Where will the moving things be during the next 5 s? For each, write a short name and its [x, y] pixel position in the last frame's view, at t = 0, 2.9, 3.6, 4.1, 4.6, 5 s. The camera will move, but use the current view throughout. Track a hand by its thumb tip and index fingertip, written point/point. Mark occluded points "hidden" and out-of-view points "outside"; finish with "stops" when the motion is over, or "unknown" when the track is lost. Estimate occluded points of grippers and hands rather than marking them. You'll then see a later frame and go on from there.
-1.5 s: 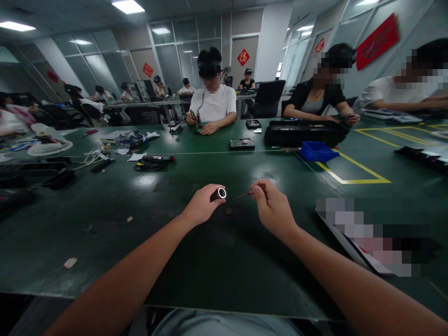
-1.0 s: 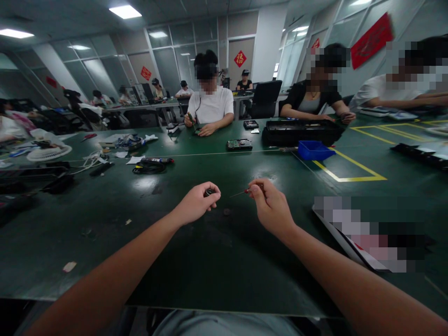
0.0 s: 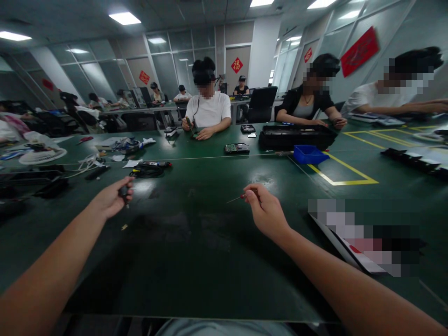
black cylindrical part with silver rim: hidden hidden [104, 175] [214, 209] stops

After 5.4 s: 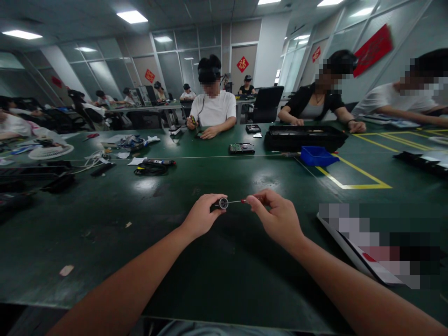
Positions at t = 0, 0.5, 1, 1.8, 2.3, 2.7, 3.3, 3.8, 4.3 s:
right hand: [249, 197]/[252, 204] [248, 204]/[244, 194] [248, 202]/[240, 196] [260, 185]/[256, 192] [257, 190]/[251, 192] [249, 193]/[253, 205] [254, 195]/[243, 195] [250, 196]/[246, 194] [262, 184]/[258, 191]

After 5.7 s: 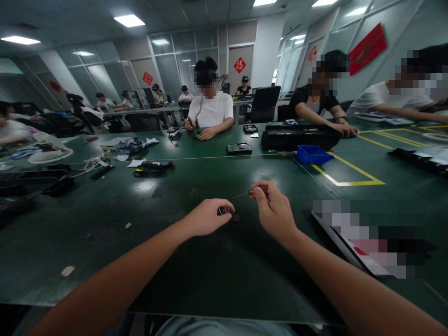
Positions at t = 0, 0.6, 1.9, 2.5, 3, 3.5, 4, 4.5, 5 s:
small red-handled screwdriver: [250, 192] [251, 192] [247, 195] [247, 195] [247, 196] [246, 195] [246, 196] [242, 206] [242, 197]
black cylindrical part with silver rim: hidden hidden hidden hidden hidden [29, 211] [169, 186] [220, 211] [216, 205]
right hand: [256, 188]/[252, 189] [254, 189]/[250, 189] [249, 190]/[246, 192] [249, 190]/[246, 192] [248, 191]/[245, 192] [249, 191]/[245, 193] [249, 192]/[245, 192] [240, 198]/[242, 206] [248, 193]/[245, 192]

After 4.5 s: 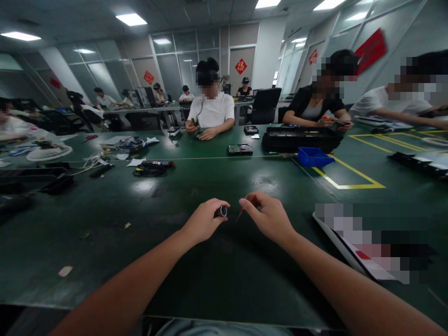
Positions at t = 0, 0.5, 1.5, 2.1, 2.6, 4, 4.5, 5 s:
left hand: [225, 219]/[231, 209] [223, 212]/[226, 200] stops
right hand: [241, 200]/[243, 207] [249, 195]/[246, 194] [245, 197]/[253, 210] [243, 205]/[238, 204] [245, 201]/[238, 201] [244, 195]/[250, 208] [246, 198]/[239, 200] [248, 196]/[244, 193]

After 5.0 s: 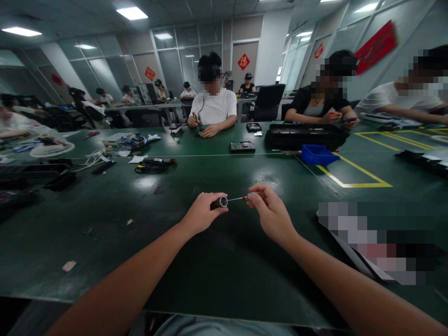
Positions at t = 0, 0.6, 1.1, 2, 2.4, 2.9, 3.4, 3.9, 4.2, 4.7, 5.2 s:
right hand: [251, 193]/[247, 191] [257, 184]/[252, 190] [254, 187]/[250, 191] [252, 196]/[243, 192] [255, 187]/[249, 190] [258, 183]/[254, 188] [255, 187]/[251, 190] [247, 195]/[253, 206] [251, 195]/[246, 197] [251, 195]/[246, 191] [258, 183]/[253, 192]

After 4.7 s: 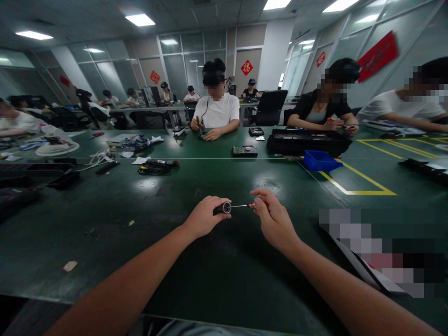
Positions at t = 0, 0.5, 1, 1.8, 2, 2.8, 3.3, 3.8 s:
right hand: [254, 199]/[249, 195] [261, 188]/[256, 196] [254, 194]/[250, 197] [253, 199]/[245, 195] [253, 199]/[249, 194] [256, 189]/[252, 195] [258, 191]/[254, 193] [250, 195]/[257, 210]

